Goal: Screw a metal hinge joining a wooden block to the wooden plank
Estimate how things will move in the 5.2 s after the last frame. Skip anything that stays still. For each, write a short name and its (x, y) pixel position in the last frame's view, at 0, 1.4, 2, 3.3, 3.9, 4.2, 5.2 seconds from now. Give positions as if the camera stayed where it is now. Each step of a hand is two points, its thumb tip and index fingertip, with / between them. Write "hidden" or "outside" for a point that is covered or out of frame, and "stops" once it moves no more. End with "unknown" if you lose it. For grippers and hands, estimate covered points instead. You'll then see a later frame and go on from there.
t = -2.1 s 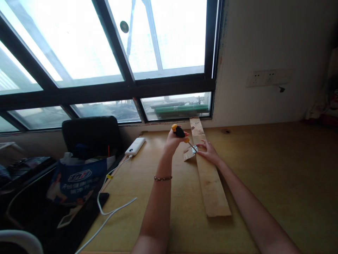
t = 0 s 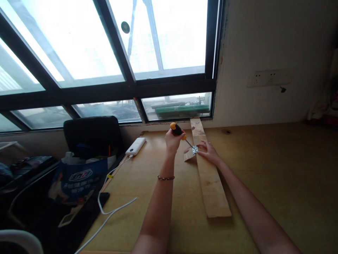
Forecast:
yellow and black screwdriver: (181, 134) (181, 135) (180, 135) (184, 134) (188, 135) (187, 135) (196, 152)
left hand: (186, 134)/(181, 131) (186, 136)/(182, 132) (186, 135)/(182, 132) (189, 136)/(186, 131) (193, 136)/(189, 131) (193, 135)/(189, 131) (202, 154)/(203, 148)

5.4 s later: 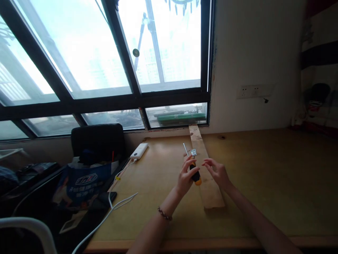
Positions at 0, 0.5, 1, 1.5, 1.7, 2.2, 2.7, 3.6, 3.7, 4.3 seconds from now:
yellow and black screwdriver: (193, 170) (199, 183) (213, 194) (229, 184) (230, 183) (234, 182) (233, 184) (240, 175) stops
left hand: (197, 172)/(203, 170) (203, 184)/(207, 179) (200, 178)/(199, 168) (197, 176)/(199, 172) (194, 175)/(196, 171) (194, 176)/(197, 176) (195, 177)/(196, 178) (198, 178)/(194, 184) stops
right hand: (206, 165)/(203, 160) (202, 187)/(200, 174) (209, 189)/(203, 174) (221, 171)/(217, 167) (221, 170)/(219, 167) (226, 169)/(223, 166) (225, 169)/(221, 166) (234, 171)/(235, 168) stops

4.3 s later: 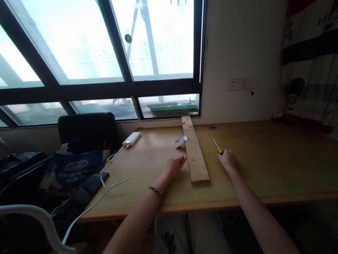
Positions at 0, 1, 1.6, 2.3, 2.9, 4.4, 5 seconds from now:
small wooden block: (180, 143) (180, 143) (180, 143) (180, 143) (178, 141) (190, 137) (190, 137)
left hand: (186, 158)/(182, 164) (186, 158)/(182, 164) (186, 158)/(182, 164) (185, 148)/(186, 149) (184, 147)/(180, 141) (188, 144)/(188, 139) (188, 144)/(189, 140)
right hand: (219, 153)/(223, 152) (218, 148)/(217, 145) (210, 151)/(208, 147) (197, 157)/(194, 151) (193, 147)/(190, 142) (200, 141)/(199, 137) (197, 143)/(194, 139)

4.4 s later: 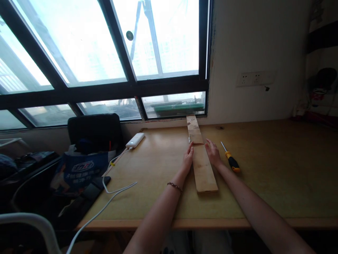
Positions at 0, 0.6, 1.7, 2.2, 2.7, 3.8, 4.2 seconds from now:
small wooden block: (196, 140) (195, 140) (195, 137) (193, 134) (182, 137) (183, 145) (183, 146)
left hand: (193, 148)/(194, 142) (194, 147)/(194, 143) (197, 150)/(197, 146) (198, 150)/(195, 142) (186, 146)/(185, 141) (179, 148)/(184, 148) (192, 153)/(193, 151)
right hand: (206, 145)/(206, 140) (203, 146)/(200, 141) (207, 143)/(205, 138) (205, 145)/(205, 136) (207, 144)/(208, 137) (206, 143)/(208, 139) (206, 147)/(205, 148)

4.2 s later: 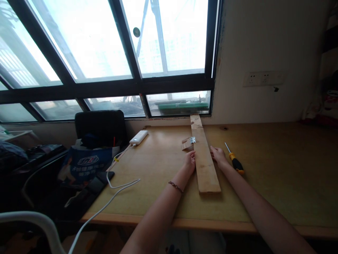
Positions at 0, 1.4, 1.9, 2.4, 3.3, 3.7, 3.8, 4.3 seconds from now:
yellow and black screwdriver: (234, 160) (234, 160) (234, 160) (234, 160) (234, 160) (237, 161) (234, 162) (225, 160)
long wooden plank with metal hinge: (203, 152) (204, 144) (214, 137) (258, 120) (262, 118) stops
small wooden block: (186, 145) (185, 136) (193, 131) (236, 114) (242, 114) stops
left hand: (196, 152)/(197, 150) (201, 151)/(197, 145) (216, 156)/(210, 149) (268, 150)/(255, 139) (267, 151)/(259, 138) (243, 156)/(244, 148) (237, 156)/(239, 149) (220, 151)/(221, 149)

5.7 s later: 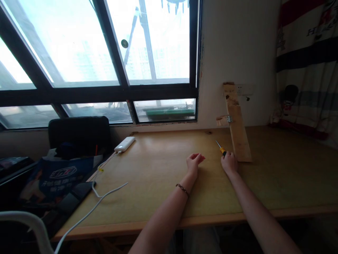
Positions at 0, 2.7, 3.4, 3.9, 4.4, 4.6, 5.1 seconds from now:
left hand: (201, 154)/(201, 155) (176, 152)/(182, 153) (185, 155)/(188, 156) (186, 156)/(189, 156) (188, 157)/(189, 157) stops
right hand: (224, 156)/(227, 155) (182, 157)/(178, 157) (185, 154)/(180, 159) (182, 157)/(180, 160) stops

